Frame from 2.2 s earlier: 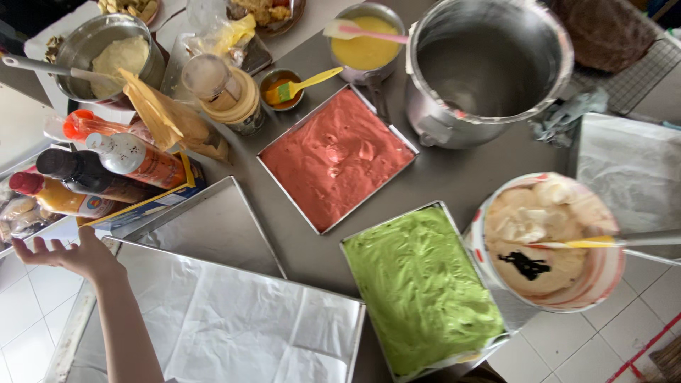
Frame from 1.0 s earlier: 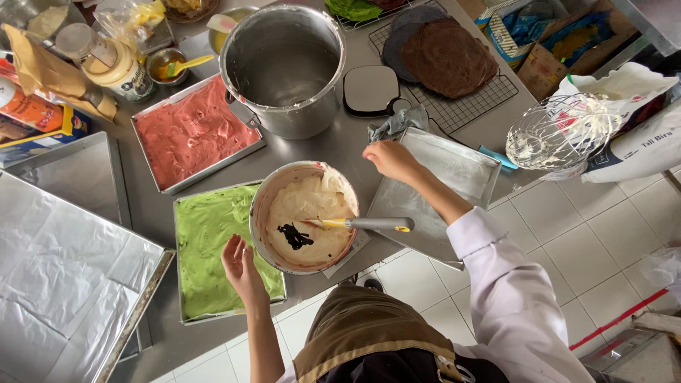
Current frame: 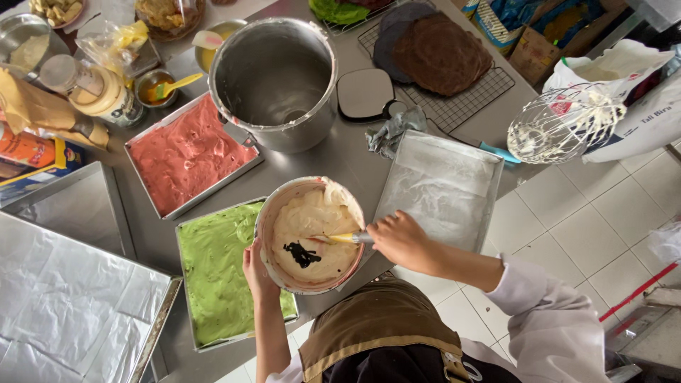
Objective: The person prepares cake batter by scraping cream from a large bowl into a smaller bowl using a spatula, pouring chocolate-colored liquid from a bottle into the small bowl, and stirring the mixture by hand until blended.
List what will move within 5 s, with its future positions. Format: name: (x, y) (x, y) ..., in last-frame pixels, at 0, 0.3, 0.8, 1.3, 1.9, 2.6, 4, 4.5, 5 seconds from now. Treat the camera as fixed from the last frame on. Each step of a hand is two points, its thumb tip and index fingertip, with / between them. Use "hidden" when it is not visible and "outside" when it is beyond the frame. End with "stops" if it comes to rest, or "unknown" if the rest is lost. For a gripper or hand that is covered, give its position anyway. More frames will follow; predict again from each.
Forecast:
small white plastic batter bowl: (311, 235) (303, 238) (295, 239) (301, 242) (297, 240) (296, 228) stops
spatula with gray and yellow handle: (360, 237) (353, 242) (346, 243) (347, 243) (335, 221) (366, 257) (374, 213) (352, 240) (361, 229)
left hand: (256, 241)/(259, 247) (246, 238)/(250, 241) (245, 223)/(244, 232) (255, 231)/(253, 237) (255, 241)/(255, 253) (259, 244)/(261, 261) (261, 248)/(263, 265) (262, 249)/(268, 265) (259, 244)/(260, 258)
right hand: (374, 251)/(376, 231) (361, 239)/(366, 208) (368, 164)/(372, 111) (373, 250)/(377, 234) (374, 205)/(353, 201) (378, 247)/(384, 266) (392, 217)/(403, 218) (370, 245)/(370, 260) (380, 235)/(371, 219)

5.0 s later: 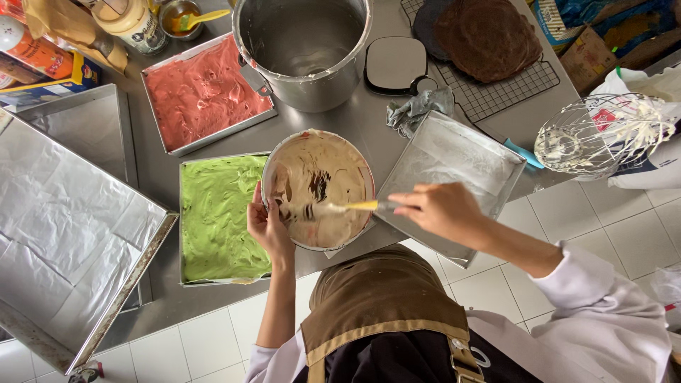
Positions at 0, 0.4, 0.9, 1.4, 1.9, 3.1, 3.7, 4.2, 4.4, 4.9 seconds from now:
small white plastic batter bowl: (318, 190) (322, 195) (326, 186) (323, 179) (328, 177) (320, 183) (318, 183) (317, 185) (319, 187) (324, 189)
spatula with gray and yellow handle: (379, 205) (364, 190) (396, 207) (392, 176) (378, 180) (386, 203) (367, 239) (377, 192) (371, 207) (359, 183)
left hand: (271, 199)/(270, 213) (276, 198)/(272, 214) (286, 196)/(273, 182) (282, 190)/(282, 200) (283, 181)/(281, 188) (277, 192)/(277, 205) (274, 195)/(274, 206) (274, 197)/(275, 208) (276, 198)/(276, 208) (280, 194)/(277, 198)
right hand: (395, 215)/(389, 197) (385, 199)/(380, 181) (407, 205)/(408, 212) (405, 196)/(401, 185) (395, 182)/(395, 169) (404, 211)/(405, 209) (379, 235)/(376, 251) (396, 209)/(392, 193) (390, 215)/(384, 199) (385, 180)/(371, 171)

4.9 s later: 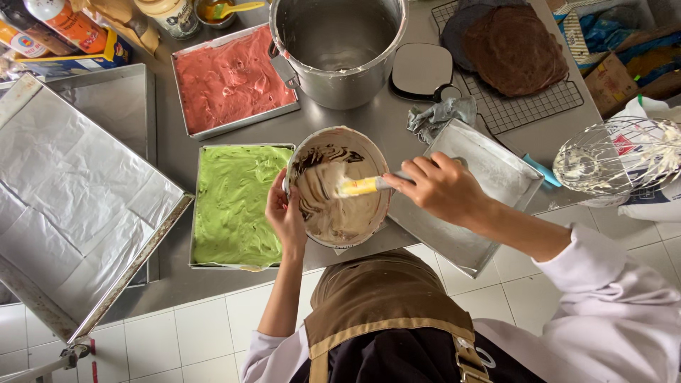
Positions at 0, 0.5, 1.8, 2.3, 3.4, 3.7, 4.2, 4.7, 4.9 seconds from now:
spatula with gray and yellow handle: (377, 184) (413, 213) (390, 181) (422, 201) (403, 173) (384, 169) (418, 217) (410, 188) (394, 207)
left hand: (295, 188)/(291, 191) (306, 195)/(290, 176) (304, 181)/(302, 173) (309, 187)/(295, 169) (308, 184)/(300, 172) (312, 185)/(303, 164) (310, 191)/(296, 171) (299, 191)/(285, 175) (306, 184)/(295, 170)
right hand: (403, 184)/(390, 173) (427, 212)/(431, 219) (408, 188)/(404, 170) (431, 199)/(444, 210) (416, 192)/(416, 171) (407, 179)/(398, 159) (427, 213)/(434, 227) (419, 212)/(415, 198) (412, 213)/(406, 196)

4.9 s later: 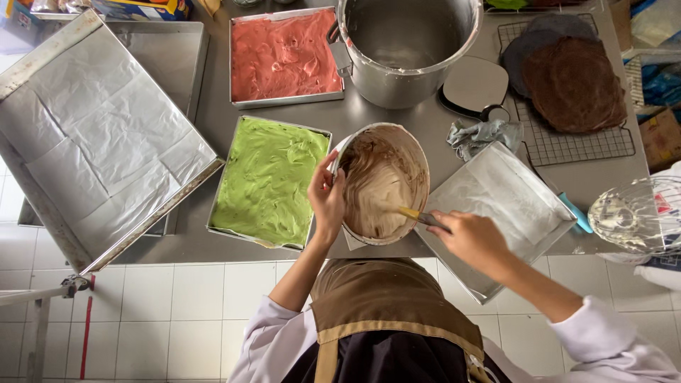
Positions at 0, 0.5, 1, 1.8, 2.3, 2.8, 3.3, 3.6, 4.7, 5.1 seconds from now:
small white plastic batter bowl: (380, 184) (381, 185) (380, 184) (381, 185) (384, 185) (381, 177) (380, 173) (380, 175) (375, 165) (377, 169)
spatula with gray and yellow handle: (420, 217) (427, 191) (430, 245) (434, 214) (427, 180) (429, 237) (423, 205) (444, 185) (457, 180) (390, 222)
left hand: (339, 173)/(332, 156) (344, 174)/(337, 154) (344, 181)/(334, 161) (342, 177)/(333, 157) (349, 173)/(343, 152) (344, 174)/(336, 155) (340, 163)/(335, 163) (338, 163)/(335, 164) (335, 155)/(332, 138) (342, 177)/(335, 172)
right hand: (438, 228)/(435, 210) (441, 204)/(438, 189) (434, 241)/(435, 260) (449, 228)/(447, 212) (449, 190)/(442, 175) (437, 236)/(435, 251) (438, 223)/(436, 205) (452, 203)/(455, 188) (464, 189)/(482, 199) (403, 228)/(389, 245)

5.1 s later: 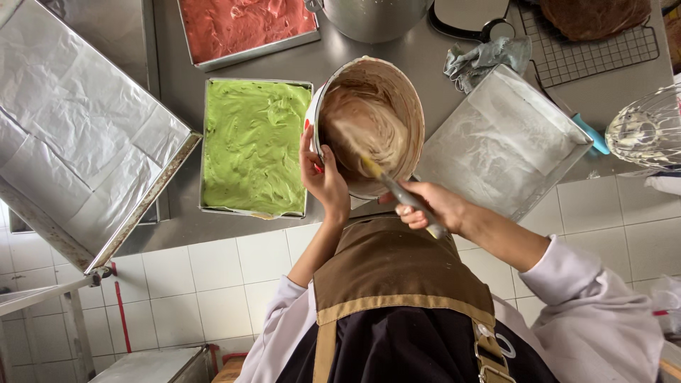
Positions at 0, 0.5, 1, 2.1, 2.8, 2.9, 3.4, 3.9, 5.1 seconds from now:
spatula with gray and yellow handle: (388, 183) (434, 170) (426, 124) (431, 151) (425, 138) (432, 111) (392, 189) (428, 165) (458, 106)
left hand: (327, 144)/(319, 140) (306, 127)/(305, 140) (320, 121)/(318, 127) (311, 131)/(307, 134) (321, 131)/(309, 116) (321, 131)/(312, 125) (331, 151)/(312, 133) (321, 131)/(312, 119) (321, 113)/(316, 117)
right hand: (404, 187)/(391, 207) (454, 181)/(452, 161) (444, 134)/(450, 116) (447, 171)/(444, 155) (445, 153)/(441, 138) (453, 131)/(451, 116) (412, 195)/(409, 207) (446, 172)/(445, 154) (460, 112)/(482, 112)

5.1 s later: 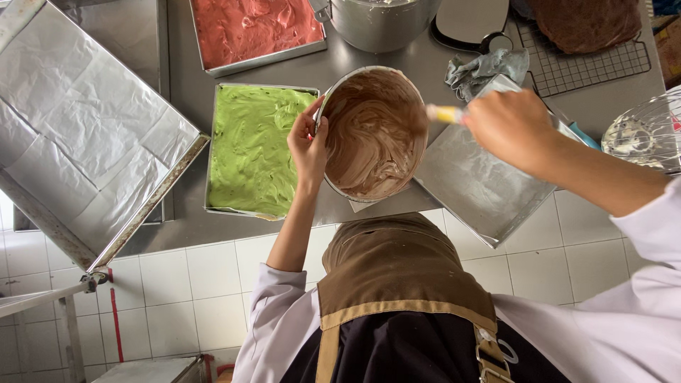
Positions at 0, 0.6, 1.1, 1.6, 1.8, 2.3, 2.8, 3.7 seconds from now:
small white plastic batter bowl: (371, 134) (365, 133) (367, 131) (364, 137) (364, 138) (354, 137) (364, 138) (366, 126)
spatula with gray and yellow handle: (458, 115) (435, 154) (449, 133) (442, 127) (433, 181) (427, 154) (436, 120) (417, 188)
left hand: (326, 119)/(321, 122) (315, 135)/(312, 153) (317, 133)/(313, 150) (319, 136)/(314, 138) (322, 144)/(314, 136) (307, 144)/(302, 152) (316, 123)/(305, 140) (321, 121)/(314, 139)
right hand: (460, 121)/(480, 121) (444, 166)/(440, 173) (454, 156)/(462, 144) (454, 135)/(463, 123) (443, 183)/(453, 187) (434, 168)/(431, 168) (436, 139)/(443, 126) (429, 183)/(428, 204)

